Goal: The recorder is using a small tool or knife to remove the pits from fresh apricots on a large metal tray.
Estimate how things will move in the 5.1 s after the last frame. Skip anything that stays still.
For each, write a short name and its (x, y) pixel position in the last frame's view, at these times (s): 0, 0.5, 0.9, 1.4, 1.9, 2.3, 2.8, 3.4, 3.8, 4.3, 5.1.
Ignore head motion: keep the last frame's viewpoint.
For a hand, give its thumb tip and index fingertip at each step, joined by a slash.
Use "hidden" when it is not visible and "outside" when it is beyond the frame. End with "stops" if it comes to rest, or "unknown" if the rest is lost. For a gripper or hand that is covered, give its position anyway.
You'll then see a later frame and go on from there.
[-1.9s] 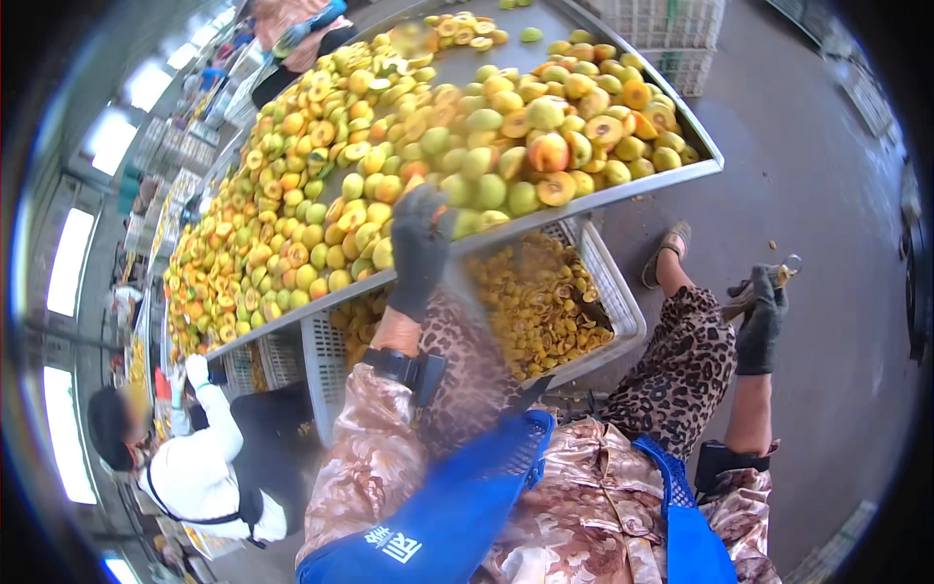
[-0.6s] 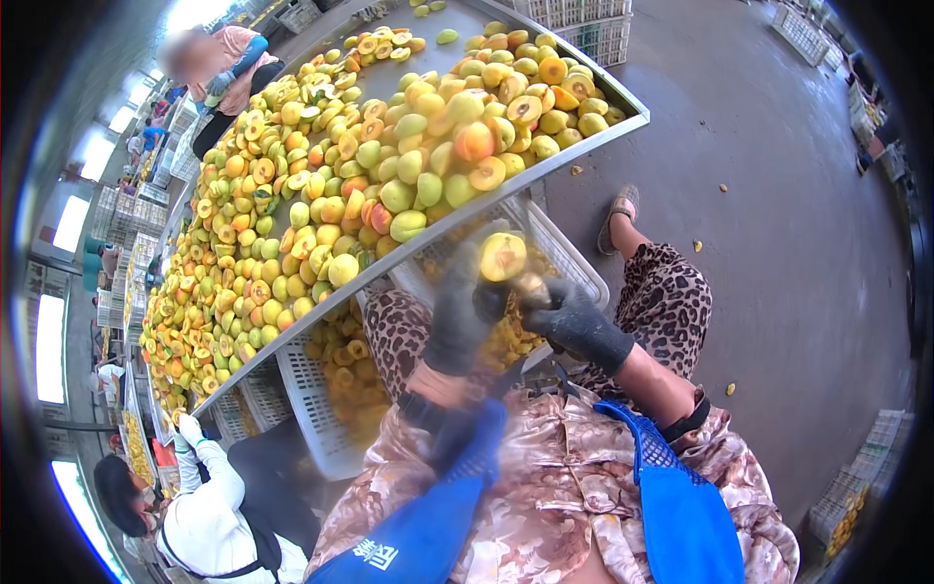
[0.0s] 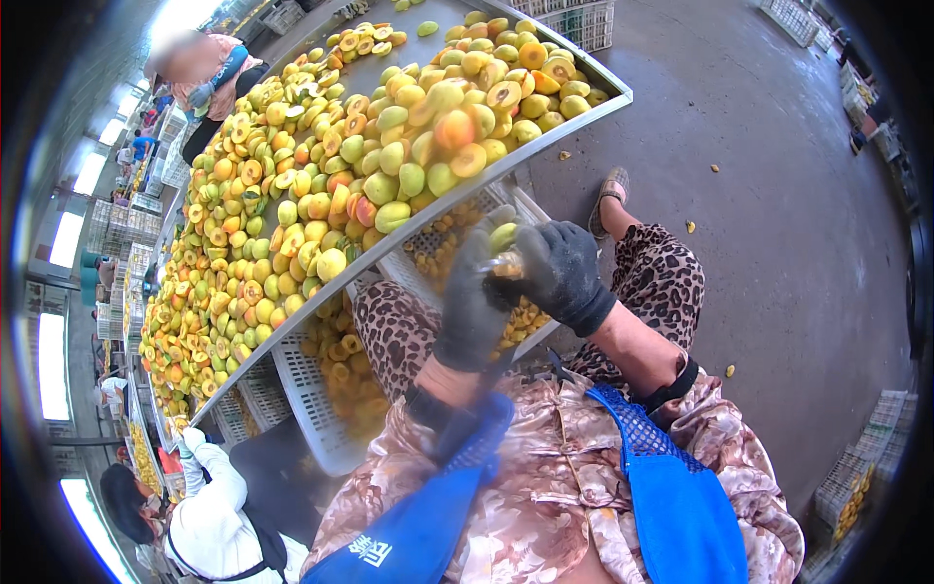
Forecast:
small metal pitting tool: (509, 266) (516, 273) (508, 279) (513, 288) (470, 292) (477, 298) (436, 280) (478, 274) (480, 281) (482, 313) (481, 304)
yellow-green apricot half: (504, 237) (488, 255) (485, 258) (502, 270) (320, 311) hidden hidden hidden hidden hidden hidden
yellow apricot half: hidden hidden hidden hidden hidden hidden (399, 244) (454, 257) (456, 263) (455, 303) (306, 323)
left hand: (479, 233)/(512, 214) (458, 242)/(490, 228) (445, 237)/(483, 231) (471, 229)/(506, 255) (294, 290)/(312, 291) (320, 234)/(313, 236) (363, 249)/(378, 231) (410, 234)/(448, 232) (416, 237)/(452, 240) (430, 253)/(458, 284) (276, 295)/(285, 293)
right hand: (515, 265)/(516, 237) (506, 294)/(513, 280) (497, 298)/(494, 270) (513, 310)/(495, 305) (464, 318)/(473, 307) (467, 320)/(494, 307) (428, 300)/(440, 294) (465, 293)/(465, 284) (466, 301)/(459, 299) (478, 326)/(468, 325) (481, 321)/(482, 304)

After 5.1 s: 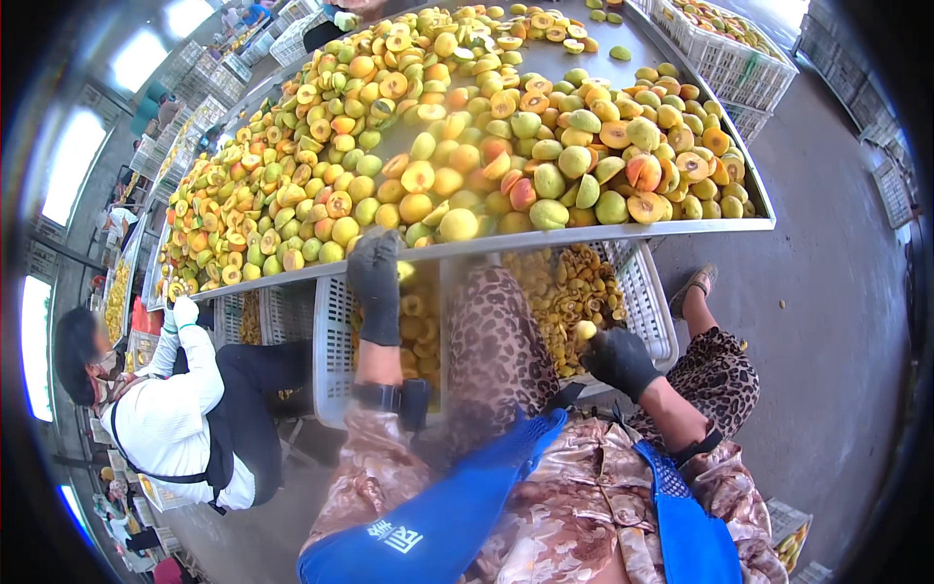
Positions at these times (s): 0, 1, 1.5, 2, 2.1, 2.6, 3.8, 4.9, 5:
small metal pitting tool: (585, 337) (589, 309) (604, 338) (595, 337) (593, 330) (605, 335) (589, 333) (574, 339) (577, 340)
orange-yellow apricot half: hidden (582, 279) (614, 316) (425, 257) hidden hidden hidden hidden hidden
orange-yellow apricot half: hidden hidden hidden hidden hidden hidden (590, 302) (456, 276) (441, 274)
left hand: (386, 225)/(393, 227) (558, 256)/(584, 251) (602, 278)/(623, 298) (419, 229)/(416, 221) (399, 217)/(391, 199) (429, 192)/(418, 175) (581, 264)/(609, 285) (419, 236)/(456, 250) (416, 231)/(436, 241)
right hand: (578, 353)/(585, 338) (573, 324)/(575, 318) (583, 358)/(583, 344) (593, 354)/(597, 352) (592, 347)/(596, 347) (591, 351)/(597, 347) (566, 359)/(567, 354) (573, 356)/(575, 358) (582, 355)/(585, 357)

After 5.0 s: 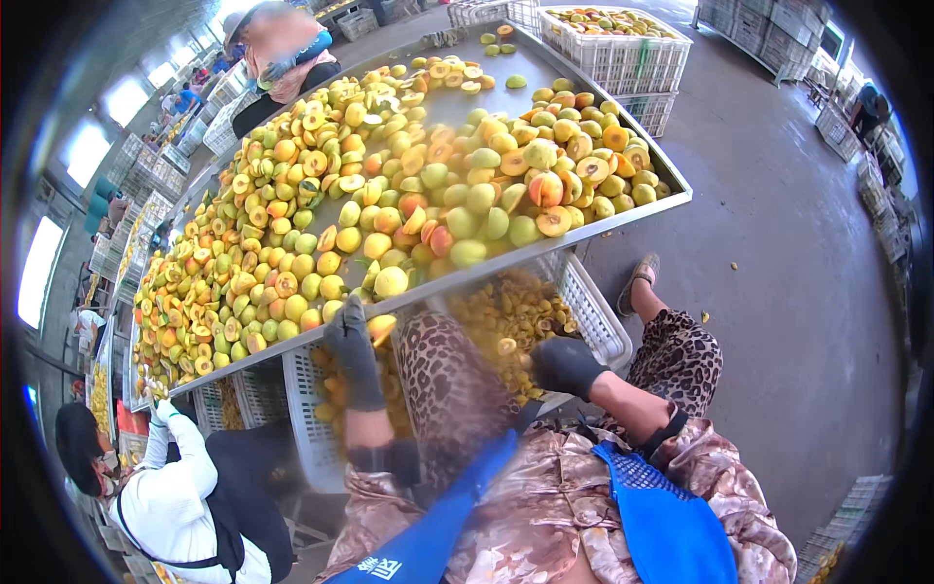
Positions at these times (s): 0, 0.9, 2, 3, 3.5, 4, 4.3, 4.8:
small metal pitting tool: (522, 359) (515, 336) (528, 318) (527, 368) (505, 367) (513, 352) (508, 343) (497, 324)
yellow apricot half: hidden (438, 259) (507, 307) (534, 355) (394, 343) hidden hidden hidden
left hand: (349, 295)/(369, 300) (404, 248)/(440, 234) (488, 278)/(515, 279) (512, 312)/(539, 336) (359, 313)/(393, 322) (414, 175)/(397, 149) (423, 129)/(410, 116) (407, 152)/(404, 147)
right hand: (531, 371)/(535, 373) (508, 358)/(514, 354) (506, 334)/(502, 335) (499, 393)/(490, 349) (497, 396)/(499, 392) (519, 358)/(524, 356) (511, 339)/(515, 340) (512, 345)/(518, 345)

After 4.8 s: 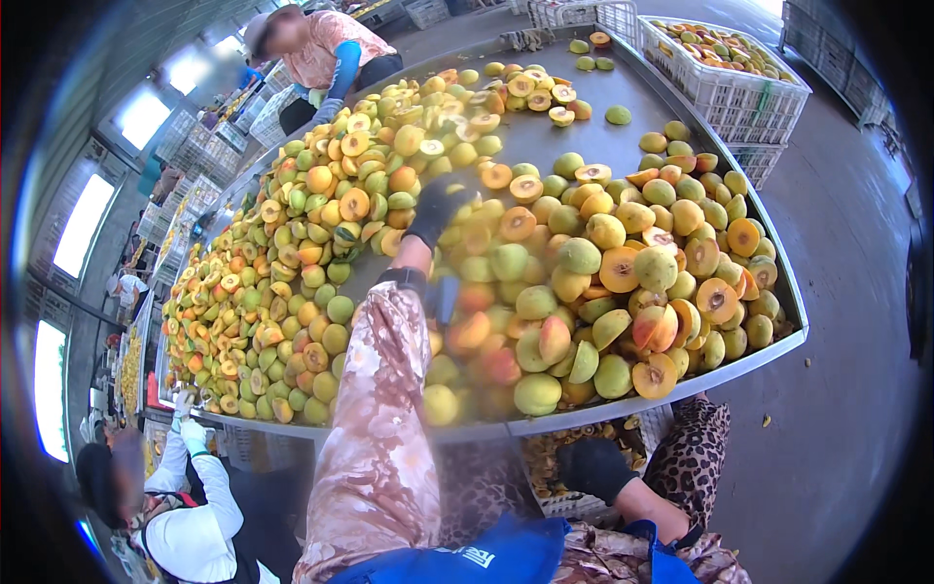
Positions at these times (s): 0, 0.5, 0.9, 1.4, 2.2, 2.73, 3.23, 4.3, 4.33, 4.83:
small metal pitting tool: (553, 461) (543, 451) (563, 459) (562, 470) (549, 525) (540, 461) (537, 484) (545, 490) stops
large yellow apricot half: hidden (471, 370) (542, 454) (567, 472) (561, 517) hidden hidden hidden hidden hidden
pale yellow apricot half: hidden hidden hidden hidden hidden hidden (512, 463) (531, 487) (531, 487) (544, 492)
left hand: (474, 200)/(470, 190) (416, 339)/(476, 333) (498, 436)/(545, 414) (544, 456)/(574, 442) (533, 497)/(561, 503) (440, 389)/(427, 366) (480, 441)/(515, 429) (502, 473)/(527, 456) (502, 472)/(528, 456) (515, 474)/(551, 466)
right hand: (564, 468)/(571, 467) (528, 477)/(532, 472) (528, 480)/(532, 465) (537, 482)/(536, 475) (542, 547)/(522, 529) (550, 473)/(554, 463) (520, 495)/(521, 492) (521, 504)/(521, 505) (521, 504)/(522, 505) (525, 497)/(521, 499)

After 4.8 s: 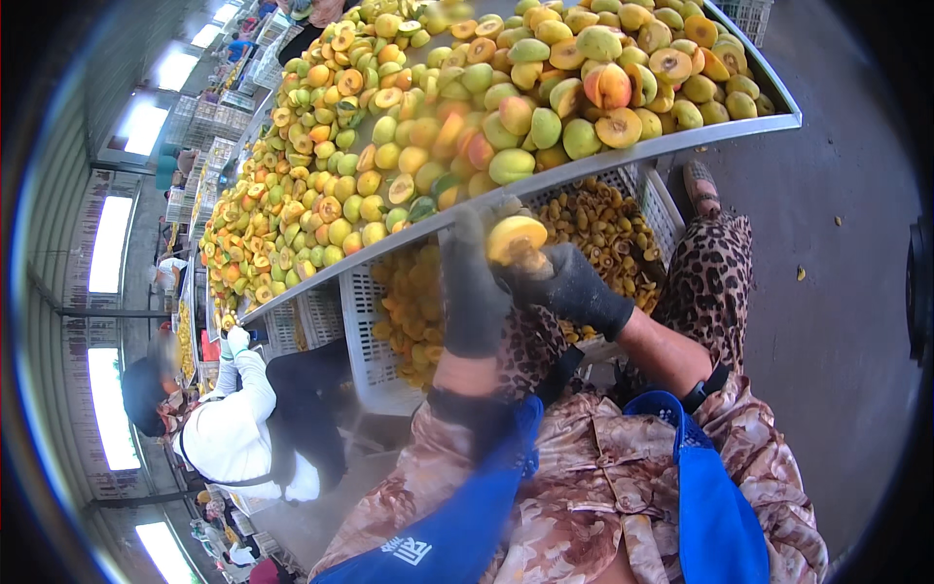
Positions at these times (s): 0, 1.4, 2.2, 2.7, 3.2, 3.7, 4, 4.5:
small metal pitting tool: (534, 264) (557, 247) (559, 246) (574, 240) (548, 270) (546, 267) (545, 267) (555, 266)
red-blushed orange apricot half: hidden hidden (531, 227) (541, 255) (519, 227) (515, 238) (522, 236) (542, 239)
left hand: (473, 206)/(521, 213) (413, 140)/(407, 118) (503, 227)/(515, 201) (530, 238)/(543, 224) (482, 219)/(516, 200) (479, 210)/(522, 209) (482, 204)/(529, 210) (504, 198)/(549, 211)
right hand: (509, 267)/(511, 282) (545, 264)/(547, 256) (537, 269)/(533, 261) (552, 254)/(553, 240) (541, 276)/(547, 266) (532, 288)/(528, 279) (527, 283)/(521, 273) (522, 279)/(513, 265)

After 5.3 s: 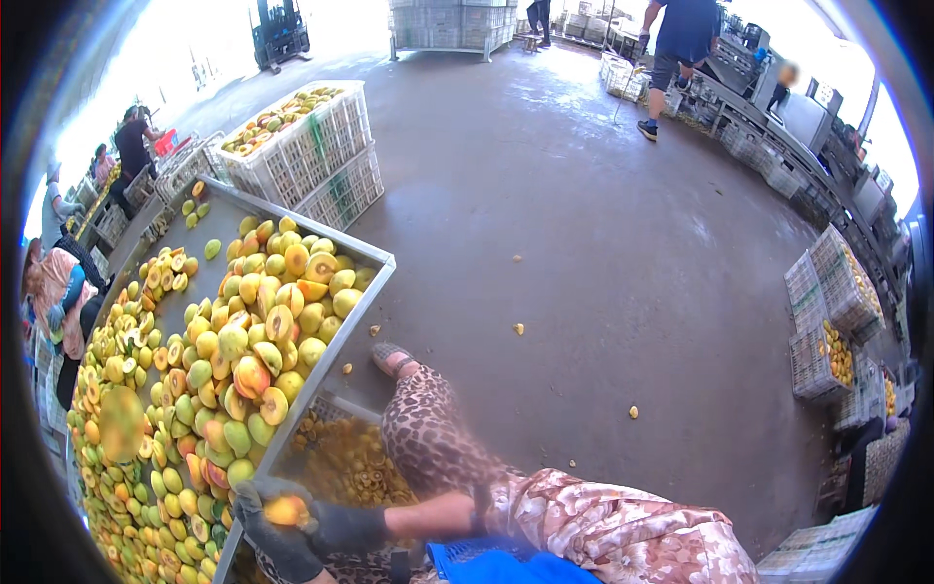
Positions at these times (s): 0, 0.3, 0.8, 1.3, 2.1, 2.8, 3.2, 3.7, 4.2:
small metal pitting tool: hidden hidden (326, 571) (309, 517) (303, 477) (308, 520) (311, 529) (315, 520) (313, 514)
red-blushed orange apricot half: (285, 510) (300, 506) (288, 567) hidden hidden hidden hidden hidden hidden
orange apricot half: hidden hidden hidden hidden (282, 507) (277, 518) (281, 530) (279, 526) (287, 522)
left hand: (239, 483)/(272, 495) (268, 483)/(289, 490) (247, 560)/(275, 557) (190, 460)/(187, 456) (284, 525)/(271, 497) (253, 526)/(260, 499) (254, 526)/(262, 505) (244, 519)/(269, 508) (260, 518)/(275, 503)
right hand: (294, 535)/(273, 511) (327, 542)/(301, 530) outside (323, 549)/(319, 549) (294, 503)/(293, 511) (297, 537)/(306, 533) (304, 552)/(304, 542) (303, 540)/(301, 526) (308, 529)/(315, 529)

